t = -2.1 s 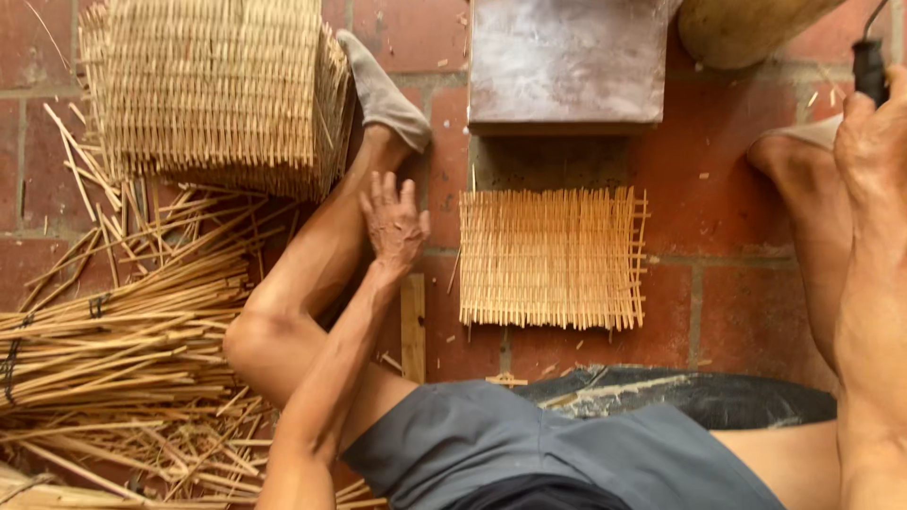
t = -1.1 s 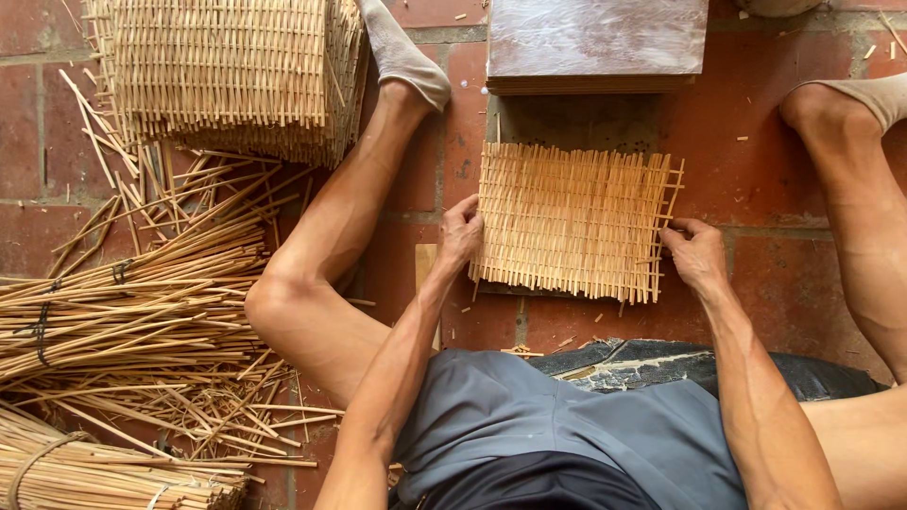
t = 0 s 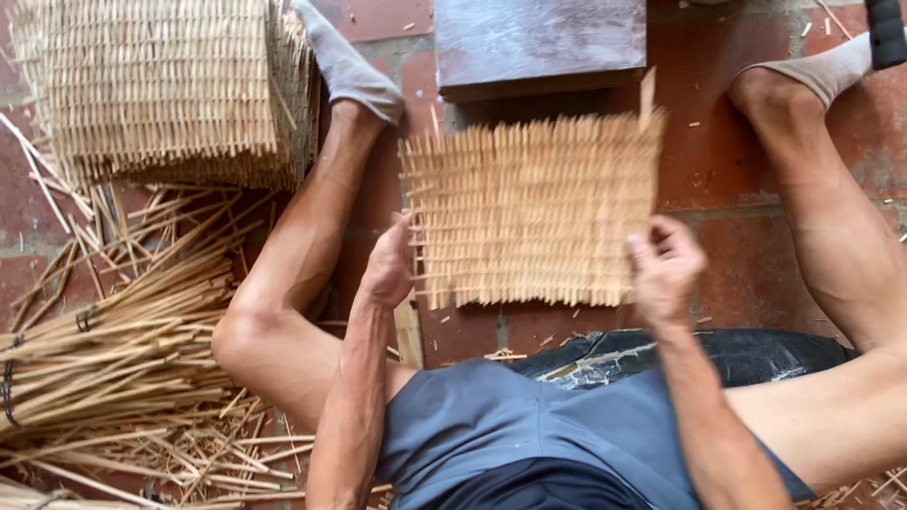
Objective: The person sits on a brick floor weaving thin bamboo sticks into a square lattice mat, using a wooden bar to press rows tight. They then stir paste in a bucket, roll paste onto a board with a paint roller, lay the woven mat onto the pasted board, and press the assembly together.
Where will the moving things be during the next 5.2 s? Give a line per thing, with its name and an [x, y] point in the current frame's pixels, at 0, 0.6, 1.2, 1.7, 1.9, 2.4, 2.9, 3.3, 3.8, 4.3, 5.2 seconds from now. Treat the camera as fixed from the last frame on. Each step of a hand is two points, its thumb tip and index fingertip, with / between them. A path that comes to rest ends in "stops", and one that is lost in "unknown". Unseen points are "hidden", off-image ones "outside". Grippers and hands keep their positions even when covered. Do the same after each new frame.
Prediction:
woven bamboo mat: [531, 213] [526, 214] [528, 214] [530, 150] stops
cardboard sheet with one pasted face: [540, 38] [540, 38] [540, 38] [540, 38] [540, 12] [548, 66] [555, 114] [518, 216] [524, 222] [533, 217] [540, 211]
left hand: [405, 217]/[428, 211] [446, 233]/[432, 211] [446, 227]/[429, 209] [414, 18]/[420, 47] outside/[432, 48] [440, 12]/[437, 89] [370, 99]/[412, 111] [425, 219]/[427, 202] [453, 203]/[428, 198] [450, 198]/[437, 189] [447, 206]/[458, 216]
right hand: [631, 235]/[642, 217] [604, 234]/[619, 220] [605, 230]/[619, 215] outside [659, 12]/outside [670, 59]/[660, 51] [719, 126]/[694, 108] [609, 242]/[624, 212] [608, 250]/[623, 201] [622, 246]/[609, 199] [625, 232]/[629, 196]

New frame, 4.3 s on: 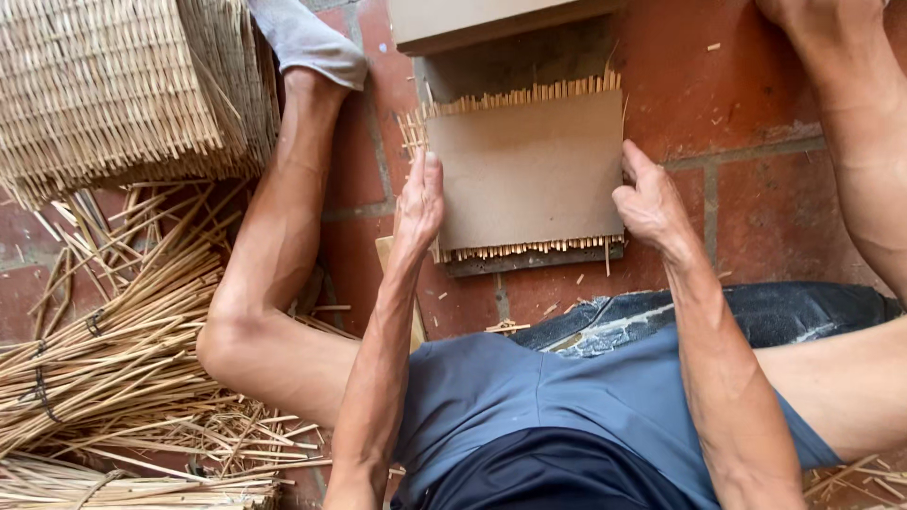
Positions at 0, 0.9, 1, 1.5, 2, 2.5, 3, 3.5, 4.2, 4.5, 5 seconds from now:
woven bamboo mat: [522, 96] [522, 96] [522, 96] [522, 96] [522, 96] [522, 96] [522, 96] [522, 96] [515, 86] [522, 88] [513, 74]
cardboard sheet with one pasted face: [527, 170] [528, 164] [530, 164] [533, 165] [531, 168] [532, 168] [534, 173] [531, 172] [533, 166] [540, 167] [543, 161]
left hand: [431, 161]/[419, 149] [432, 167]/[445, 177] [432, 167]/[444, 177] [451, 180]/[449, 183] [457, 186]/[449, 178] [478, 184]/[476, 159] [541, 222]/[511, 161] [537, 212]/[510, 156] [538, 199]/[511, 145] [545, 195]/[516, 143] [540, 189]/[509, 140]
right hand: [629, 196]/[613, 141] [632, 177]/[637, 133] [632, 179]/[638, 135] [626, 173]/[641, 139] [624, 159]/[630, 153] [624, 159]/[629, 151] [569, 151]/[575, 136] [618, 126]/[626, 111] [620, 159]/[627, 150] [625, 162]/[633, 154] [626, 140]/[630, 137]

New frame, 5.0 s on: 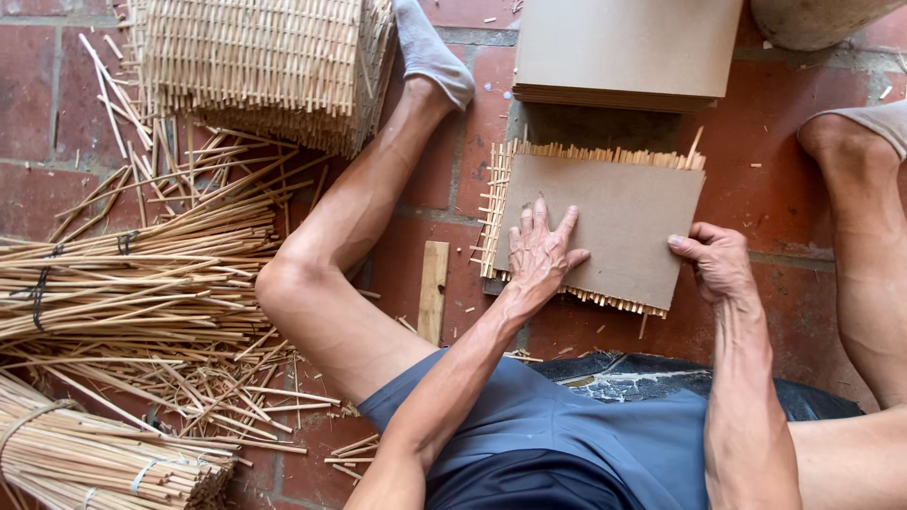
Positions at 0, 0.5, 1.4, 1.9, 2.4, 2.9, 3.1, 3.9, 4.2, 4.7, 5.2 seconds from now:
woven bamboo mat: [595, 153] [514, 253] [567, 225] [591, 260] [652, 289] [586, 248] [566, 238] [668, 268] [807, 327] outside outside
left hand: [585, 253]/[571, 204] [465, 257]/[506, 238] [506, 229]/[567, 225] [424, 229]/[489, 225] [510, 262]/[519, 251] [490, 245]/[490, 240] [479, 240]/[479, 235] [547, 246]/[547, 238] [676, 270]/[674, 262] [797, 265]/[790, 254] [801, 265]/[793, 243]
right hand: [668, 234]/[671, 233] [580, 352]/[563, 333] [675, 311]/[665, 295] [718, 307]/[711, 292] [763, 320]/[769, 296] [679, 253]/[681, 241] [649, 239]/[655, 229] [770, 290]/[777, 276] [891, 366]/[902, 358] outside outside

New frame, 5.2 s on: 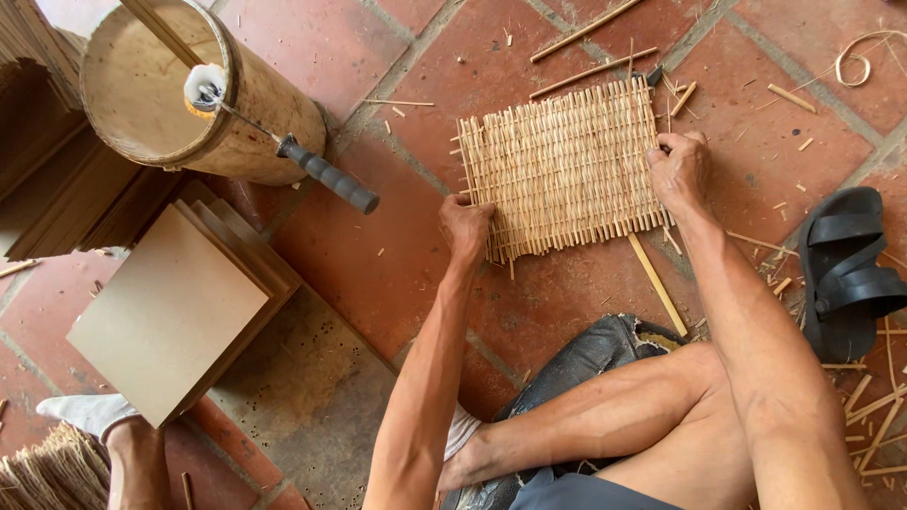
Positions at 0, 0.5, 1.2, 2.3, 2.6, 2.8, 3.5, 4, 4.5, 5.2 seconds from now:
woven bamboo mat: [563, 167] [563, 168] [568, 160] [561, 142] [519, 148] stops
stack of cardboard sheets: [173, 312] [173, 312] [173, 312] [173, 312] [173, 312] [173, 312] [173, 312] [173, 312] [173, 312] [141, 290]
long dark wooden board: [283, 385] [283, 385] [283, 385] [283, 385] [283, 385] [283, 385] [283, 385] [254, 388] [220, 409] [105, 481]
left hand: [489, 208]/[472, 198] [491, 204]/[470, 210] [507, 196]/[503, 184] [523, 190]/[514, 155] [444, 301]/[435, 283] [334, 376]/[326, 367] [315, 404]/[291, 399] [334, 400]/[316, 397] [301, 400]/[294, 397] [164, 321]/[184, 308]
right hand: [644, 144]/[654, 127] [644, 143]/[653, 130] [642, 134]/[651, 122] [541, 141]/[546, 108] [519, 177]/[522, 170] [435, 283]/[429, 271] [391, 378]/[372, 360] [392, 371]/[375, 358] [376, 346]/[369, 337] [232, 236]/[272, 201]

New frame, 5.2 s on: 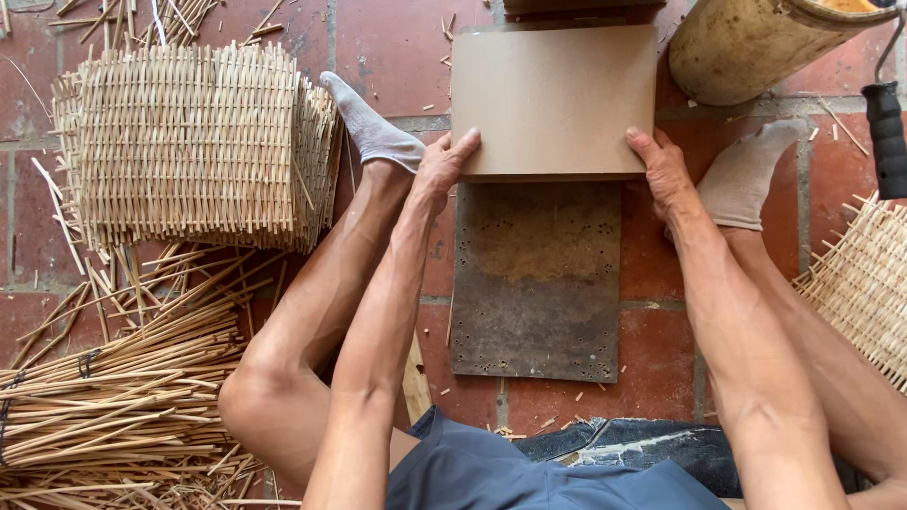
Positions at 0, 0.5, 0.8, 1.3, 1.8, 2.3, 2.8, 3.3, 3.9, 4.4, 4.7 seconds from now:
stack of cardboard sheets: [553, 102] [553, 104] [552, 101] [556, 167] [565, 303] [566, 365] [578, 346] [502, 308] outside outside outside
left hand: [475, 127]/[472, 127] [475, 134]/[476, 135] [470, 132]/[474, 132] [465, 185]/[466, 176] [473, 310]/[478, 284] [479, 383]/[479, 348] [489, 355]/[495, 331] [406, 402]/[399, 333] outside outside [333, 446]/[329, 424]
right hand: [628, 128]/[639, 123] [630, 134]/[622, 130] [629, 128]/[623, 126] [628, 210]/[620, 195] [648, 346]/[633, 318] [656, 403]/[643, 371] [671, 382]/[657, 364] [609, 299]/[599, 272] [245, 495]/[267, 432] [279, 482]/[267, 444] [585, 443]/[565, 419]

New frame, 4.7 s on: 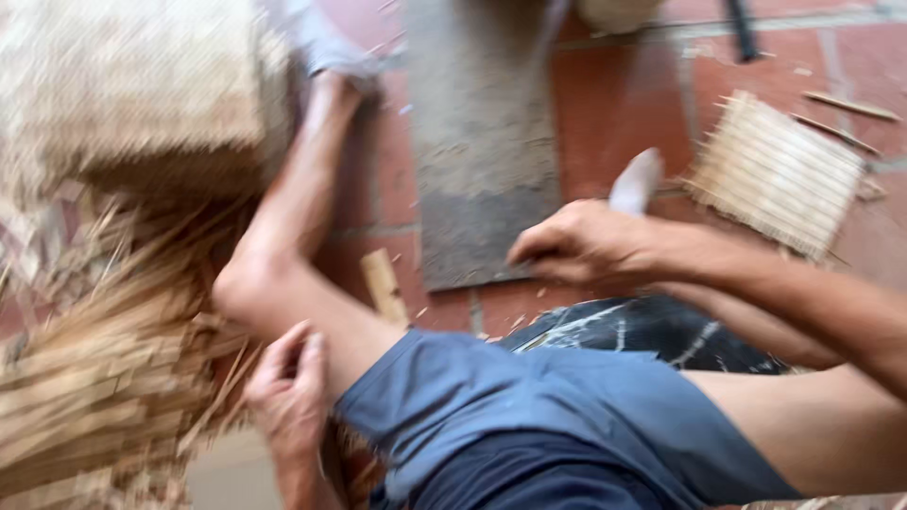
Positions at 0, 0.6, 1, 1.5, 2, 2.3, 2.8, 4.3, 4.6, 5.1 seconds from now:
woven bamboo mat: [777, 173] [855, 162] [821, 168] [854, 168] [695, 93] [492, 114] [476, 135] [560, 117] [763, 109] outside
long dark wooden board: [482, 135] [482, 135] [482, 135] [482, 135] [482, 135] [482, 135] [497, 226] [517, 111] [653, 286] [826, 264]
left hand: [316, 352]/[308, 338] [714, 230]/[727, 210] [711, 229]/[711, 215] [735, 231]/[764, 203] [422, 157]/[420, 140] [390, 238]/[383, 229] [424, 264]/[415, 265] [478, 321]/[476, 308] [588, 316]/[581, 294] [759, 265]/[733, 247]
right hand: [545, 269]/[526, 259] [868, 236]/[876, 230] [832, 209]/[830, 210] [865, 212]/[864, 210] [744, 145]/[745, 143] [568, 110]/[567, 108] [545, 138]/[552, 134] [691, 251]/[671, 232] [828, 290]/[814, 267] outside

